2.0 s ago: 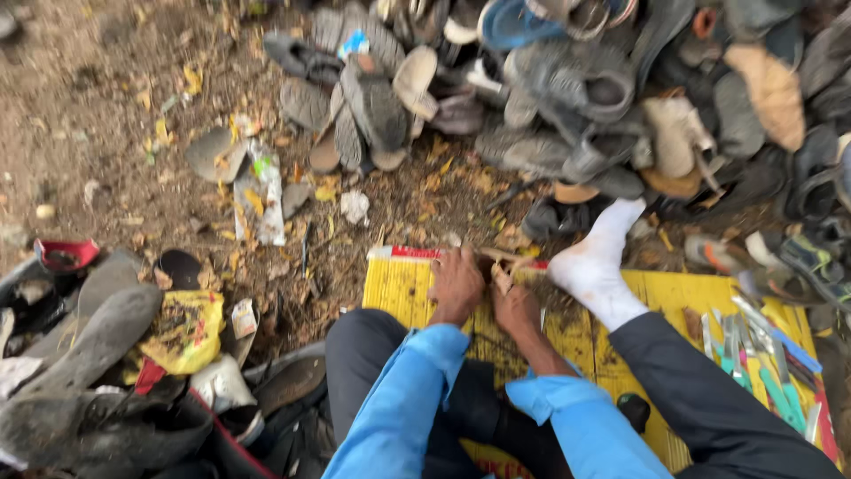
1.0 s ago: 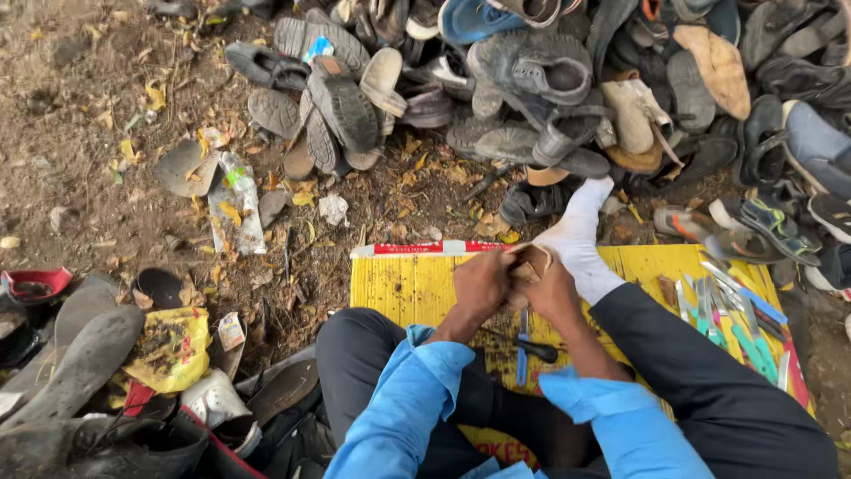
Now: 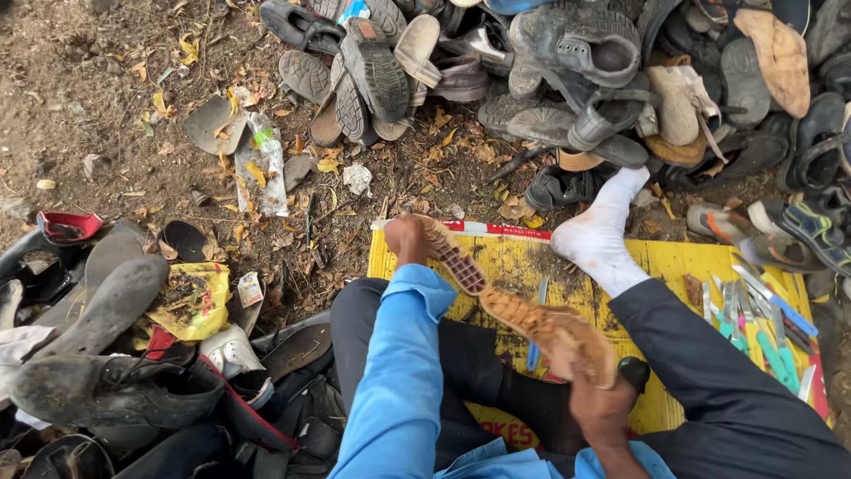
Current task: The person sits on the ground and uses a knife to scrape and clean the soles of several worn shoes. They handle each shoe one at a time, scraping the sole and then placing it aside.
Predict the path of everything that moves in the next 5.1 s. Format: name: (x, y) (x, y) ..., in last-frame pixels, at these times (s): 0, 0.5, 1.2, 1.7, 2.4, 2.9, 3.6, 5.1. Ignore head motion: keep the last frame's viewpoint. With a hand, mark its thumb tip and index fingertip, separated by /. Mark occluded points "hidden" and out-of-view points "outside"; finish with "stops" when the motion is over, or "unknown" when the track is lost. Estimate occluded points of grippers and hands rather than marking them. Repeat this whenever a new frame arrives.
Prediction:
tan shoe upper with insole: (556, 335) (680, 259) hidden hidden hidden hidden hidden hidden
brown shoe sole: (449, 254) (453, 217) (366, 154) hidden hidden hidden hidden hidden
small black shoe: (350, 106) (350, 106) (350, 106) (339, 83) (440, 206) (495, 248) (519, 256) (530, 245)
blue-handled knife: (537, 326) (537, 326) (537, 326) (537, 326) (537, 326) (537, 326) (571, 323) hidden
black-handled screwdriver: (545, 319) (545, 319) (545, 319) (526, 314) (544, 312) (594, 301) stops
left hand: (415, 222)/(404, 232) (400, 191)/(410, 204) (220, 140)/(219, 135) (363, 123)/(326, 109) (420, 235)/(429, 232) (508, 289)/(510, 281) (480, 272)/(485, 256) (516, 284)/(520, 276)
right hand: (511, 359)/(510, 341) (601, 259)/(631, 238) (633, 311)/(633, 301) (536, 340)/(539, 323) (542, 323)/(552, 317) (551, 328)/(565, 325) (571, 319)/(570, 326) (554, 275)/(556, 277)

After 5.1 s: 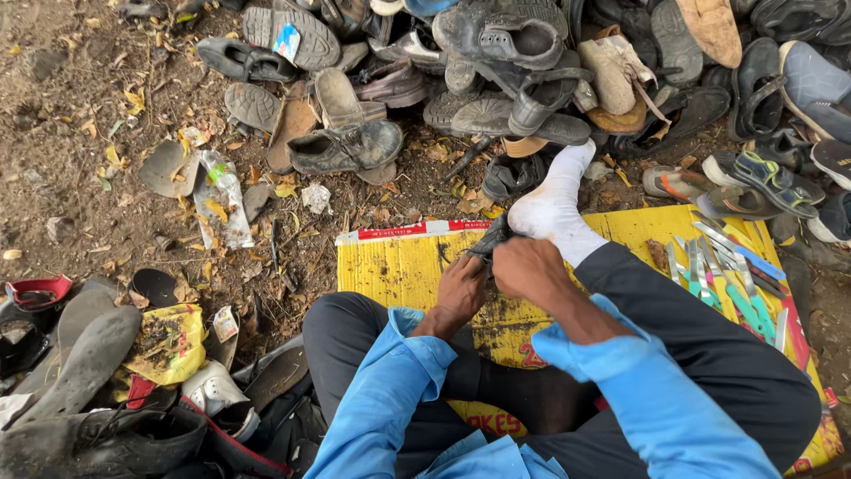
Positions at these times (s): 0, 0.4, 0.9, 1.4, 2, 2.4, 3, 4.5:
small black shoe: (489, 242) (492, 245) (490, 251) (490, 249) (490, 244) (495, 254) (509, 249) (531, 258)
blue-handled knife: hidden (507, 268) (508, 291) (514, 307) (502, 297) (503, 307) (506, 299) (523, 323)
left hand: (482, 282)/(485, 274) (485, 282)/(488, 272) (491, 290)/(491, 276) (480, 286)/(485, 280) (478, 269)/(477, 260) (486, 271)/(481, 265) (503, 274)/(496, 268) (525, 297)/(533, 272)
right hand: (513, 268)/(516, 270) (529, 280)/(534, 283) (517, 308)/(517, 293) (518, 322)/(521, 307) (508, 315)/(512, 301) (504, 322)/(508, 318) (508, 321)/(507, 320) (519, 331)/(514, 335)

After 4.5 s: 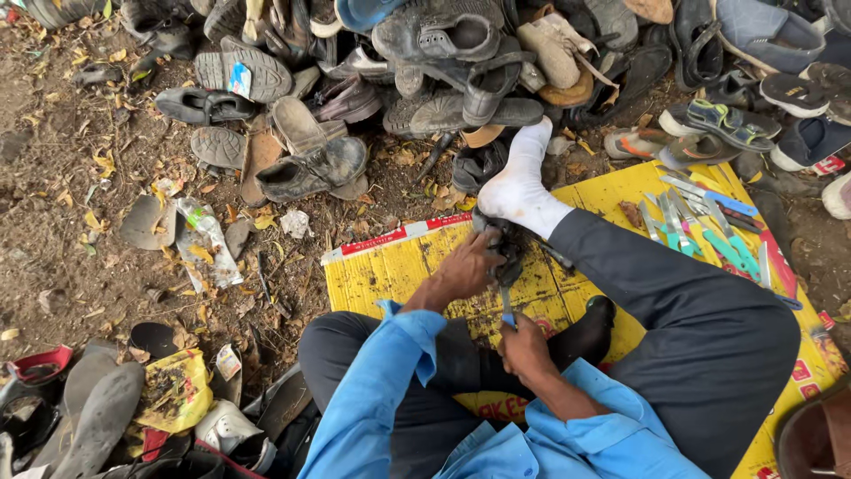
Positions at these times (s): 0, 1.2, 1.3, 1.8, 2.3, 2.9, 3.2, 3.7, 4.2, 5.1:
small black shoe: (499, 247) (455, 233) (455, 239) (449, 242) (481, 243) (472, 250) (474, 255) (467, 259) (483, 236) (476, 257)
blue-handled knife: (507, 311) (504, 280) (502, 287) (502, 288) (509, 261) (502, 271) (495, 274) (497, 331) (509, 293) (499, 342)
left hand: (500, 286)/(504, 260) (504, 255)/(497, 254) (504, 253)/(497, 250) (503, 224)/(494, 226) (491, 243)/(483, 238) (481, 238)/(479, 233) (478, 237)/(479, 234) (466, 231)/(469, 227) (494, 256)/(464, 231) (485, 241)/(457, 241)
right hand: (501, 321)/(498, 325) (506, 296)/(507, 292) (501, 294)/(502, 287) (497, 284)/(499, 292) (508, 266)/(513, 264) (503, 282)/(508, 278) (496, 289)/(504, 287) (496, 335)/(499, 328) (505, 298)/(504, 292) (498, 354)/(504, 348)

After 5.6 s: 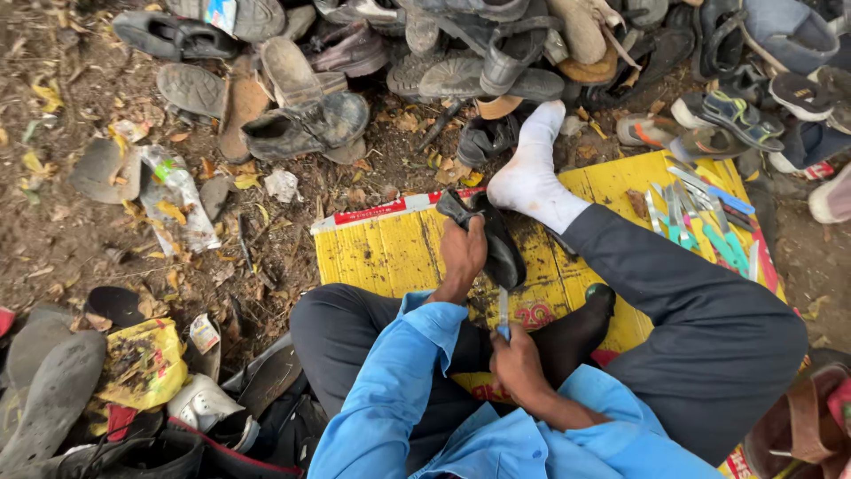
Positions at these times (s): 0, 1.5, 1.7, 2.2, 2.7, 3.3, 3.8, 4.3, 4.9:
small black shoe: (481, 237) (469, 239) (466, 240) (462, 243) (461, 249) (390, 260) (465, 227) (317, 277) hidden
black shoe sole: (503, 247) (499, 238) (499, 238) (499, 238) (499, 238) (499, 238) (499, 238) (499, 238) (469, 269)
blue-handled knife: (503, 322) (515, 278) (503, 233) (485, 233) (496, 252) (498, 304) (517, 258) (541, 255) (511, 267)
left hand: (478, 217)/(460, 226) (475, 224)/(455, 226) (468, 229)/(452, 226) (465, 234)/(453, 224) (462, 235)/(447, 223) (386, 238)/(369, 231) (487, 227)/(452, 230) (321, 279)/(327, 296) (463, 260)/(459, 265)
right hand: (492, 333)/(493, 340) (512, 296)/(518, 288) (515, 256)/(512, 234) (500, 252)/(490, 230) (519, 273)/(502, 248) (523, 318)/(512, 301) (530, 274)/(523, 258) (541, 275)/(548, 262) (497, 293)/(507, 294)

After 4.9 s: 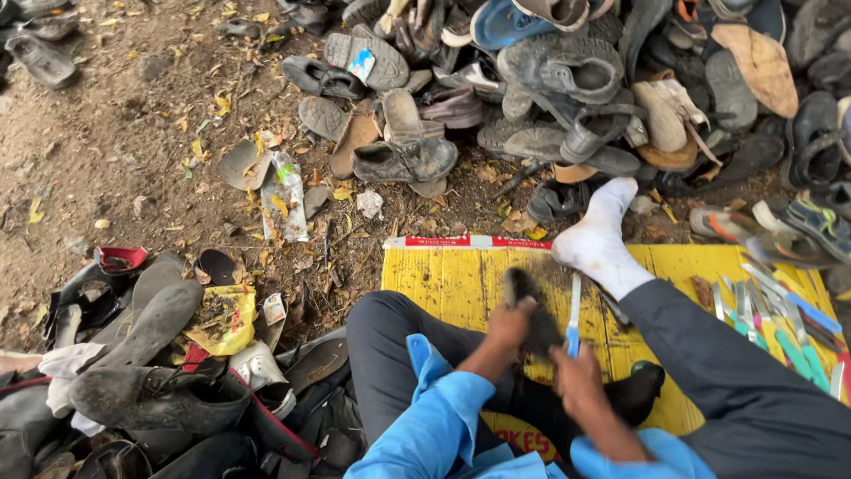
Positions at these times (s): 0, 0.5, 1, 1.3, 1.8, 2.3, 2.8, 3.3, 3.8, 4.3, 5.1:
black shoe sole: (531, 314) (69, 34) hidden hidden hidden hidden hidden hidden hidden hidden hidden
dusty grey lace-up shoe: (406, 160) (406, 160) (416, 167) (477, 242) (535, 264) (535, 267) (532, 265) (533, 267) (534, 264) (541, 273) (571, 281)
blue-handled knife: (573, 323) (598, 308) (548, 313) (550, 302) (567, 305) (541, 298) (544, 313) (540, 321) (535, 317) (533, 333) (568, 362)
left hand: (527, 303)/(521, 308) (323, 173)/(322, 169) (395, 190)/(391, 183) (451, 268)/(442, 259) (507, 287)/(504, 281) (508, 289)/(507, 288) (511, 294)/(511, 291) (516, 297)/(513, 291) (517, 295)/(515, 289) (528, 308)/(526, 302) (586, 318)/(581, 314)
right hand: (553, 345)/(563, 350) (578, 322)/(578, 327) (552, 332)/(548, 344) (557, 322)/(551, 330) (573, 331)/(569, 333) (551, 315)/(553, 304) (550, 332)/(552, 315) (544, 337)/(549, 324) (537, 330)/(541, 329) (537, 347)/(538, 353) (568, 371)/(571, 372)

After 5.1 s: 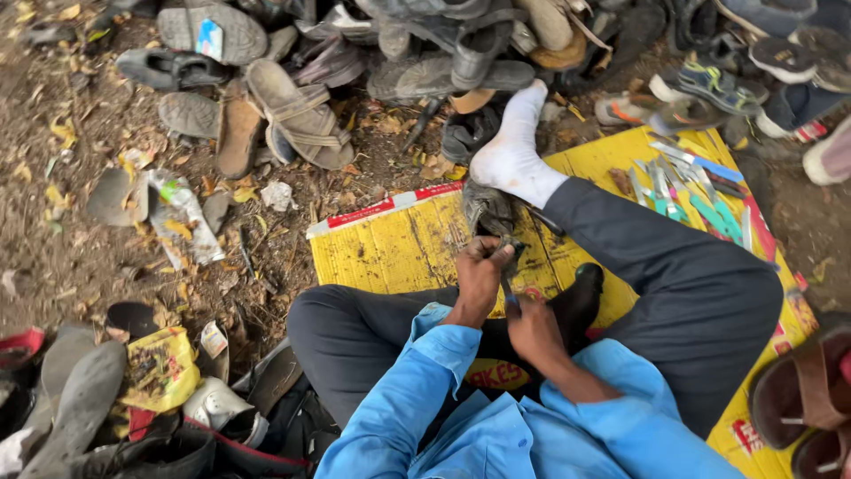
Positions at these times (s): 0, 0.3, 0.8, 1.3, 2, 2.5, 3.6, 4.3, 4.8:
dusty grey lace-up shoe: (491, 220) (505, 227) (511, 227) (522, 229) (435, 239) (428, 237) (459, 214) (454, 220) (459, 226)
blue-handled knife: (509, 297) (520, 302) (529, 296) (533, 296) (494, 235) (475, 277) (499, 252) (487, 279) (482, 309)
left hand: (512, 251)/(507, 249) (526, 243)/(522, 240) (538, 238)/(535, 236) (520, 266)/(529, 251) (481, 222)/(476, 221) (465, 211)/(460, 211) (485, 226)/(465, 211) (473, 219)/(454, 211) (474, 214)/(455, 210)
right hand: (511, 305)/(515, 304) (519, 312)/(523, 308) (523, 303)/(525, 308) (529, 299)/(531, 306) (495, 244)/(496, 242) (482, 282)/(482, 279) (497, 257)/(501, 257) (490, 289)/(493, 287) (483, 315)/(486, 324)

